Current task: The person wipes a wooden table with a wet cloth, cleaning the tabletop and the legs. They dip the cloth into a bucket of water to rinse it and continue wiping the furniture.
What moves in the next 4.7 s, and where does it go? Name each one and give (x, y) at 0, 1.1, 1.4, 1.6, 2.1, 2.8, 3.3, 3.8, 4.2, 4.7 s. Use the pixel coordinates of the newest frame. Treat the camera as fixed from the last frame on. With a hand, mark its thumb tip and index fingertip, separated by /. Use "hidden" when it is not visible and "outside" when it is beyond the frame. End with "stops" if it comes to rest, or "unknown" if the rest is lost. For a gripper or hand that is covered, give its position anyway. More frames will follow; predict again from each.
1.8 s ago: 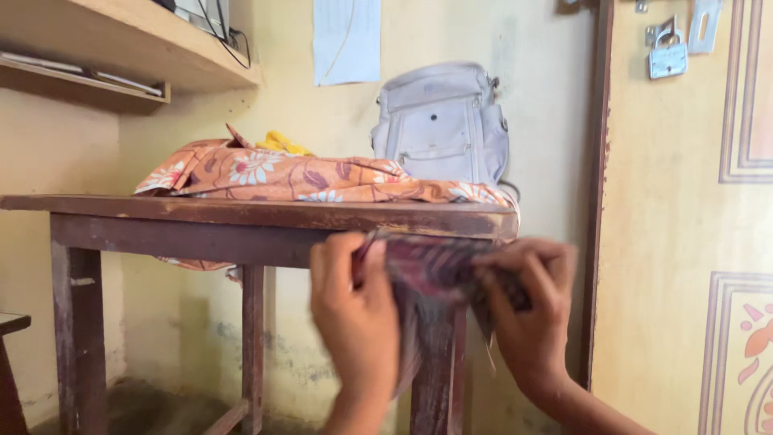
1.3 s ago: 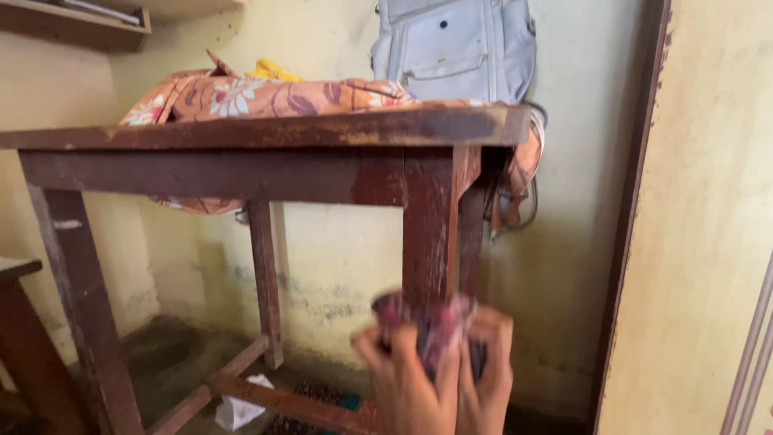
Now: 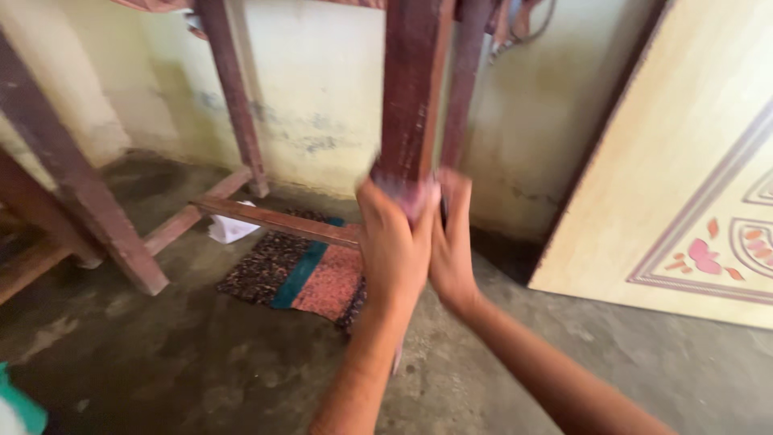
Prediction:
maroon checked cloth: (408, 196) (420, 312) (422, 256) (425, 313) (427, 306) (403, 375) (413, 409) (430, 407) (425, 391) (421, 321)
left hand: (436, 191)/(379, 174) (439, 307)/(399, 288) (420, 259)/(414, 236) (419, 314)/(410, 297) (423, 310)/(420, 301) (417, 378)/(398, 366) (393, 385)/(383, 378) (409, 387)/(403, 388) (406, 373)/(398, 369) (411, 300)/(399, 313)
right hand: (425, 203)/(437, 178) (445, 317)/(444, 309) (447, 270)/(458, 257) (452, 317)/(459, 309) (450, 304)/(457, 295) (415, 396)/(418, 381) (404, 344)/(425, 300) (402, 344)/(412, 320) (402, 346)/(414, 323) (425, 336)/(426, 314)

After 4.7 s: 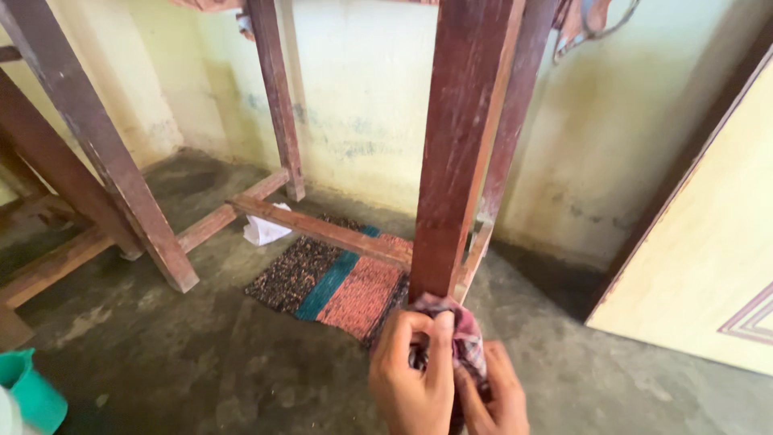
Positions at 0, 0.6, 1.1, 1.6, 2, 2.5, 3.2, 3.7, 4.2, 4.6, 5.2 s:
maroon checked cloth: (452, 344) (476, 260) (561, 23) hidden outside hidden hidden outside outside outside outside
left hand: (442, 318)/(427, 332) (436, 135)/(437, 96) (430, 44)/(370, 34) unknown
right hand: (456, 363)/(457, 338) (477, 270)/(469, 245) outside unknown

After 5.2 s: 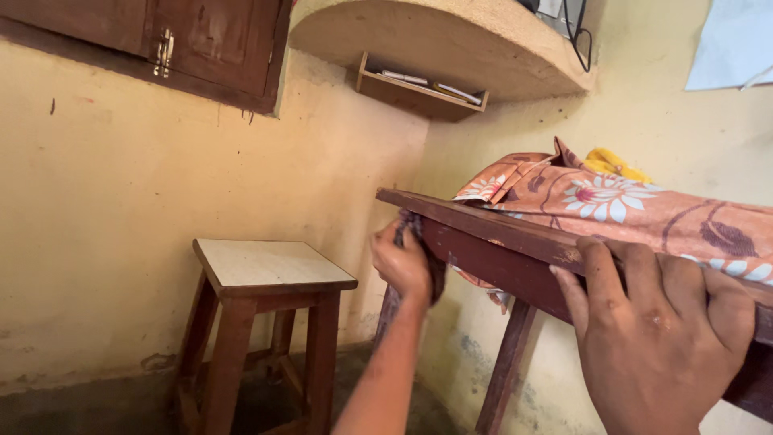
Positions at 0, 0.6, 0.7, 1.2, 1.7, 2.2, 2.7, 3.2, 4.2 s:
maroon checked cloth: (420, 248) (441, 259) (474, 285) (495, 396) (458, 351) (458, 363) (442, 311) (433, 302) (425, 302)
left hand: (407, 230)/(398, 221) (426, 237)/(418, 222) (461, 268)/(454, 250) (496, 348)/(493, 338) (443, 297)/(443, 313) (437, 349)/(420, 332) (402, 290)/(395, 275) (430, 280)/(404, 256) (421, 293)/(398, 263)
right hand: (566, 266)/(604, 251) (548, 259)/(580, 241) (551, 261)/(585, 241) (582, 280)/(601, 243) (470, 365)/(487, 333) (494, 330)/(487, 323) (487, 320)/(489, 306) (452, 324)/(461, 304) (438, 326)/(461, 308)

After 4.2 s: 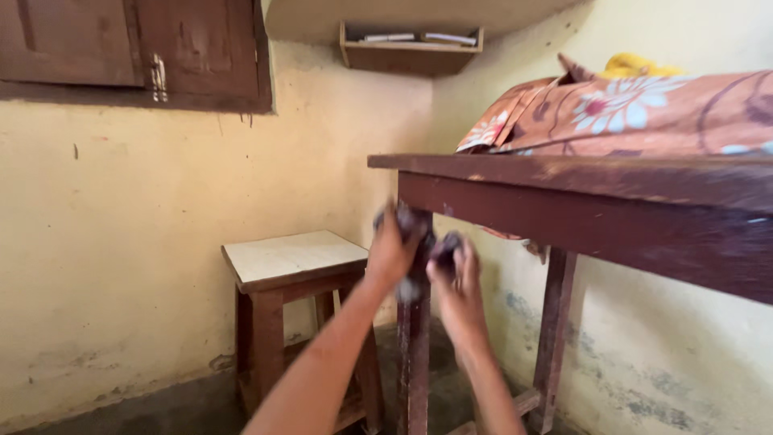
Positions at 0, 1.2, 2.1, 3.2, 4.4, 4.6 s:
maroon checked cloth: (420, 242) (377, 234) (387, 285) (404, 315) (399, 392) (395, 429)
left hand: (419, 231)/(388, 200) (413, 246)/(377, 216) (438, 296)/(386, 274) (425, 306)/(387, 291) (402, 390)/(386, 373) (389, 423)/(391, 415)
right hand: (432, 268)/(466, 242) (400, 280)/(434, 245) (422, 280)/(438, 250) (404, 313)/(423, 283) (397, 395)/(411, 374) (394, 432)/(408, 402)

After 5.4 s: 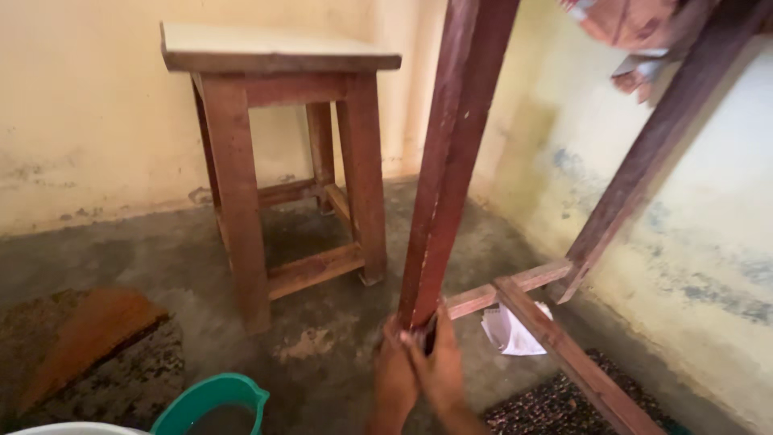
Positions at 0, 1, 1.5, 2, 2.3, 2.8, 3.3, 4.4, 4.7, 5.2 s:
maroon checked cloth: (413, 336) (409, 320) (397, 349) (429, 400) (462, 325) (451, 332) (458, 283) (449, 240) (513, 97) (513, 316)
left hand: (415, 335)/(402, 316) (399, 311)/(395, 301) (401, 344)/(395, 341) (421, 364)/(412, 371) (485, 241)/(433, 202) (466, 228)/(432, 204) (468, 216)/(433, 191) (450, 199)/(407, 182) (470, 201)/(431, 184) (472, 163)/(386, 49)
right hand: (404, 336)/(435, 300) (410, 273)/(450, 254) (413, 275)/(463, 248) (435, 370)/(434, 363) (458, 341)/(462, 335) (430, 343)/(445, 335) (458, 286)/(445, 282) (455, 233)/(443, 224) (523, 109)/(506, 87) (512, 279)/(491, 270)

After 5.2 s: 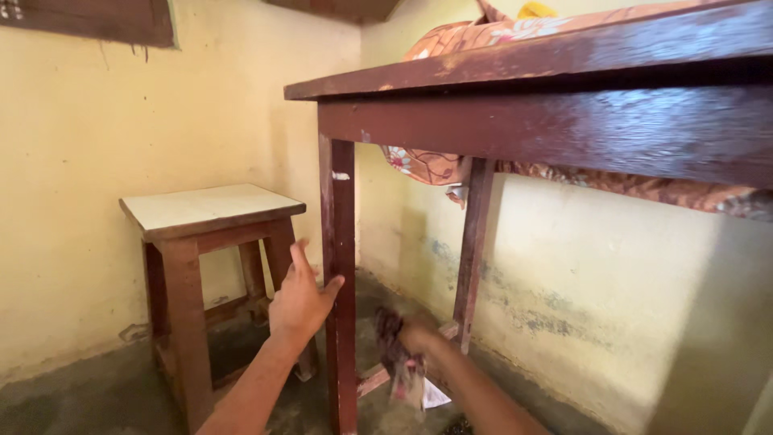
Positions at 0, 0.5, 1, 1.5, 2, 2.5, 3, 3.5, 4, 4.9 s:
maroon checked cloth: (399, 353) (370, 270) (404, 252) (387, 248) (457, 219) (462, 181) (330, 159) (381, 263) (373, 276) (369, 99)
left hand: (343, 278)/(304, 239) (326, 266)/(282, 212) (405, 220)/(387, 219) (366, 203)/(377, 208) (443, 178)/(411, 155) (416, 137)/(406, 129) (330, 148)/(285, 109) (388, 225)/(366, 203) (371, 249)/(363, 230) (387, 115)/(352, 91)
right hand: (394, 331)/(383, 328) (384, 255)/(373, 258) (413, 238)/(406, 227) (467, 230)/(463, 229) (477, 178)/(478, 162) (589, 162)/(598, 153) (518, 183)/(523, 170) (457, 165)/(474, 148) (380, 253)/(395, 242) (515, 123)/(546, 116)

